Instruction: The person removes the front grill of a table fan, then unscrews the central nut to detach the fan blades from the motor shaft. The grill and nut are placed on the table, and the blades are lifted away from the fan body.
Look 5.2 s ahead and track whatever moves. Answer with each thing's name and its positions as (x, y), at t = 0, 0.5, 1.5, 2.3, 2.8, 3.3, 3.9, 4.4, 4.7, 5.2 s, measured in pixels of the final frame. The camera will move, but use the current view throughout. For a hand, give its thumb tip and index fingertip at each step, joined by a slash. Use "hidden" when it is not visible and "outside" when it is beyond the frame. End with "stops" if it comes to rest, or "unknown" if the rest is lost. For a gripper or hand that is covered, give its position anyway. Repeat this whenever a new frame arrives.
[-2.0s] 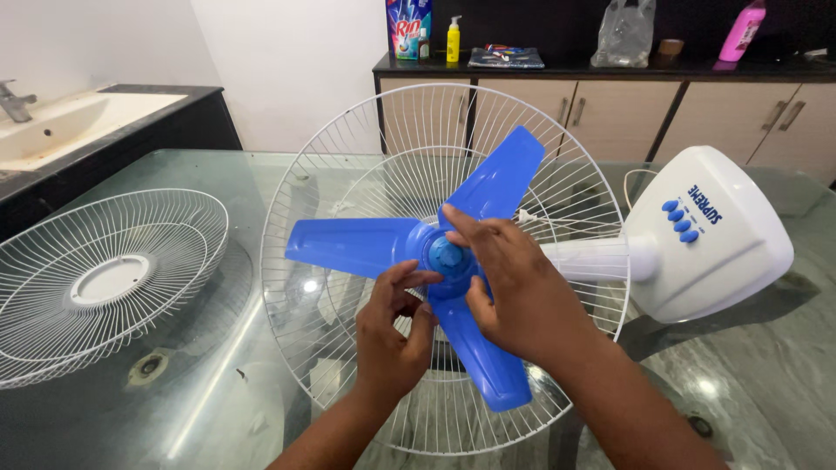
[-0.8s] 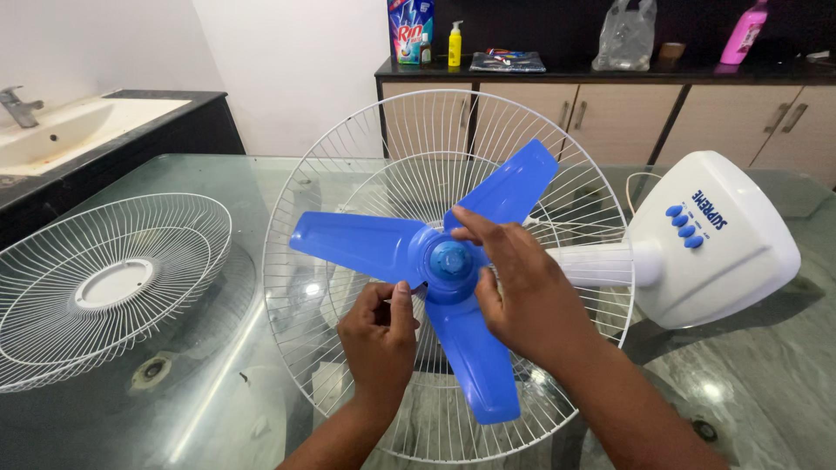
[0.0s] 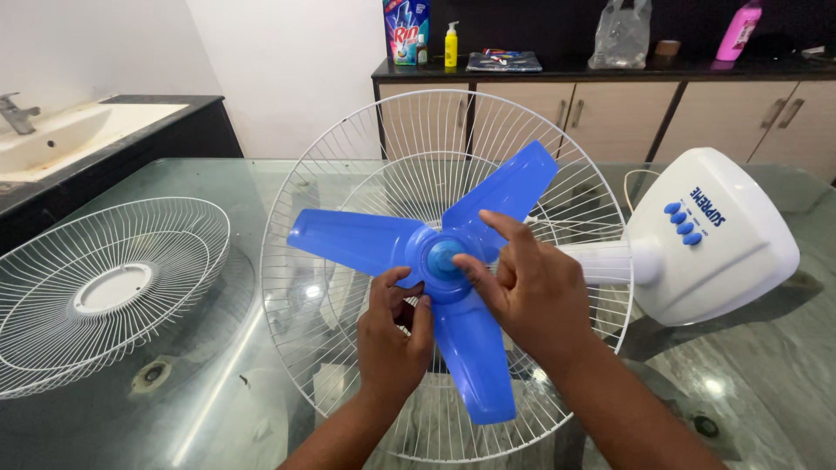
left hand: (426, 301)/(407, 270) (421, 299)/(403, 267) (440, 319)/(423, 271) (436, 312)/(417, 269) (437, 311)/(416, 268) (435, 314)/(418, 270) (436, 312)/(416, 266) (441, 314)/(414, 266) (438, 309)/(415, 262) (438, 309)/(419, 259)
right hand: (462, 272)/(476, 210) (466, 276)/(476, 210) (469, 272)/(464, 218) (481, 273)/(453, 214) (491, 273)/(459, 212) (483, 277)/(455, 220) (489, 276)/(458, 215) (487, 275)/(456, 211) (503, 256)/(474, 203) (455, 295)/(447, 220)

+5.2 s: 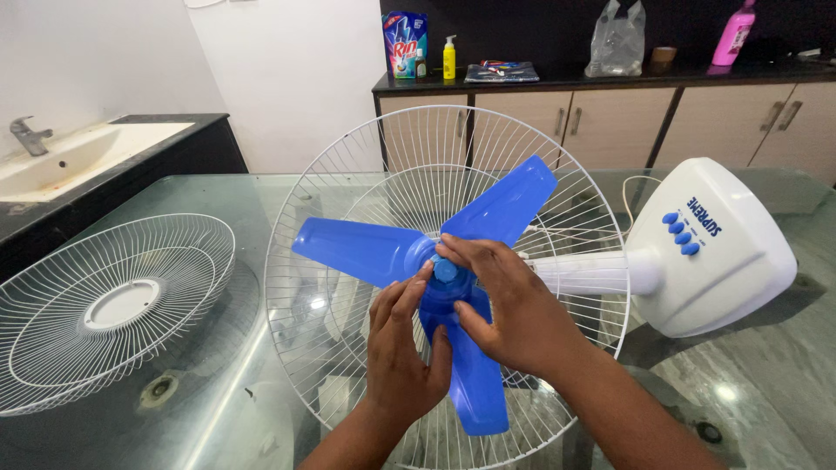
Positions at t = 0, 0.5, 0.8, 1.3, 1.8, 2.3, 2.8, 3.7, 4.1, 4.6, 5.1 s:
left hand: (441, 326)/(421, 278) (441, 330)/(425, 278) (442, 329)/(425, 281) (443, 328)/(427, 278) (442, 331)/(427, 281) (434, 327)/(410, 280) (435, 326)/(411, 277) (432, 324)/(407, 276) (432, 328)/(407, 276) (437, 327)/(411, 277) (429, 326)/(402, 282)
right hand: (457, 313)/(447, 240) (459, 303)/(451, 237) (480, 295)/(476, 250) (469, 299)/(449, 243) (480, 302)/(452, 248) (490, 296)/(454, 240) (493, 293)/(451, 244) (497, 284)/(456, 241) (494, 290)/(452, 241) (497, 282)/(454, 238) (434, 301)/(436, 259)

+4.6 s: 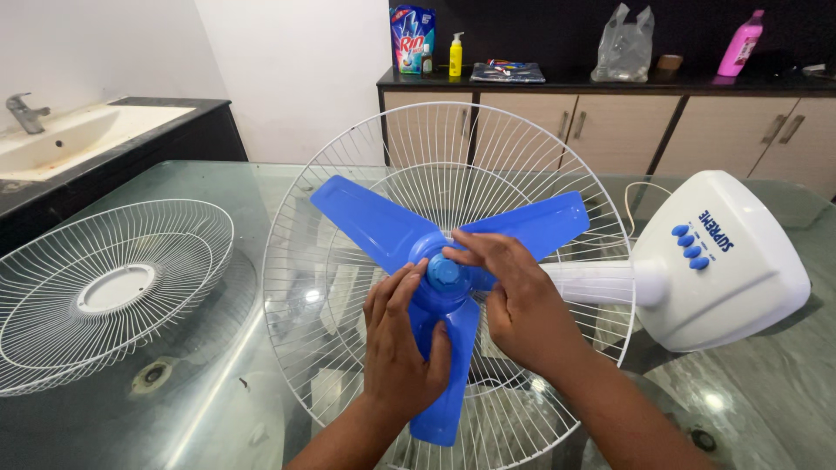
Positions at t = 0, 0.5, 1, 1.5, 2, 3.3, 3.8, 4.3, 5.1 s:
right hand: (504, 280)/(462, 233) (438, 297)/(442, 254) (436, 289)/(463, 268) (444, 286)/(434, 222) (448, 284)/(449, 225) (453, 284)/(440, 228) (456, 287)/(463, 227) (447, 289)/(444, 225) (447, 281)/(448, 230)

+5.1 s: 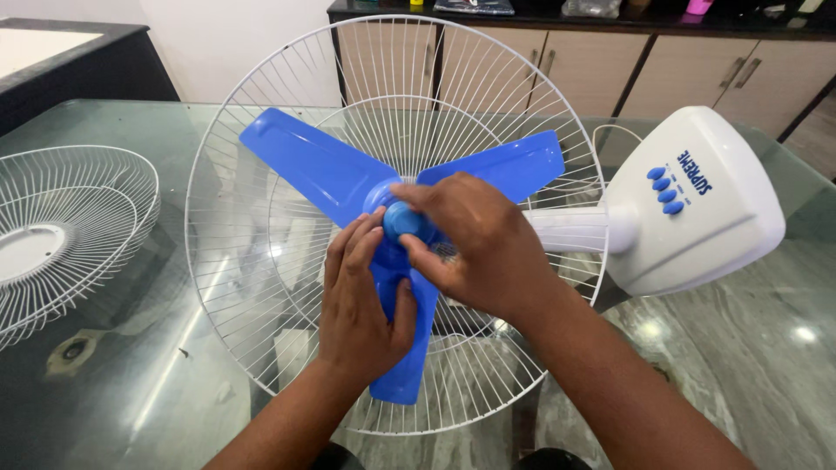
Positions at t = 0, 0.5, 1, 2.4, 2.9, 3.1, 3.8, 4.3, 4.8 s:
right hand: (405, 236)/(404, 174) (410, 248)/(409, 167) (403, 258)/(408, 166) (464, 216)/(423, 164) (465, 215)/(416, 172) (469, 209)/(423, 173) (467, 208)/(414, 165) (468, 201)/(419, 153) (468, 207)/(412, 161)

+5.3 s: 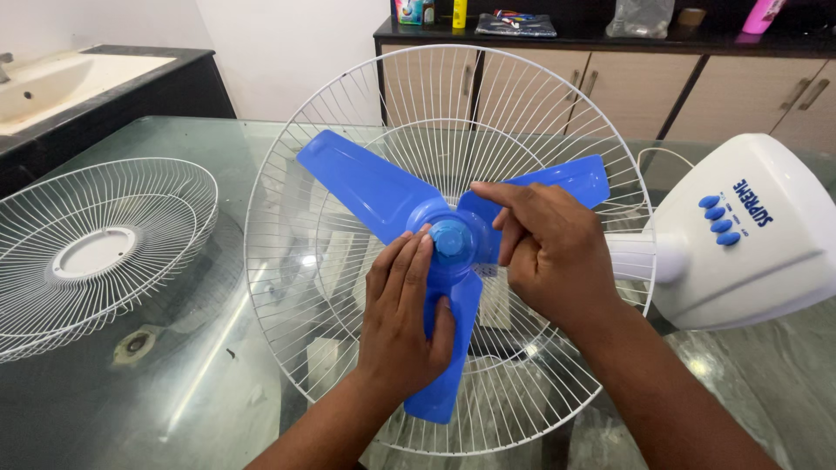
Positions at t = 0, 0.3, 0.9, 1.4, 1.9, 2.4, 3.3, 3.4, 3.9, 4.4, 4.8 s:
right hand: (519, 221)/(474, 179) (516, 233)/(464, 189) (512, 237)/(461, 181) (511, 236)/(461, 193) (518, 227)/(474, 180) (512, 238)/(461, 185) (522, 217)/(472, 162) (515, 227)/(466, 172) (486, 251)/(450, 184) (502, 234)/(469, 168) (451, 272)/(437, 180)

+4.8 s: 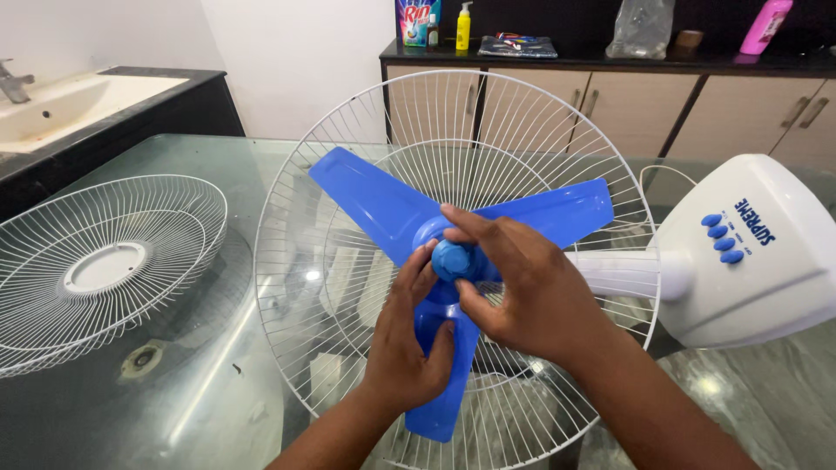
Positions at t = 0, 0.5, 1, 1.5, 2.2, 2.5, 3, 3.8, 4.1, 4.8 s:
light blue fan nut: (453, 258) (452, 254) (453, 255) (454, 258) (455, 261) (454, 262) (454, 263) (398, 459) stops
blue three-blade fan propeller: (449, 258) (449, 253) (450, 254) (451, 255) (452, 258) (453, 257) (452, 258) (445, 258) (458, 264) (460, 284)
left hand: (445, 327)/(422, 251) (423, 302)/(399, 249) (430, 309)/(398, 225) (412, 298)/(403, 228) (405, 303)/(400, 223) (404, 303)/(401, 223) (404, 302)/(403, 224) (420, 308)/(411, 226) (431, 311)/(428, 236) (399, 318)/(408, 314)
right hand: (459, 286)/(448, 199) (456, 286)/(450, 200) (461, 281)/(468, 187) (473, 274)/(474, 192) (516, 253)/(473, 191) (517, 260)/(468, 197) (522, 249)/(475, 195) (475, 284)/(438, 228) (467, 283)/(443, 242) (434, 411)/(433, 393)

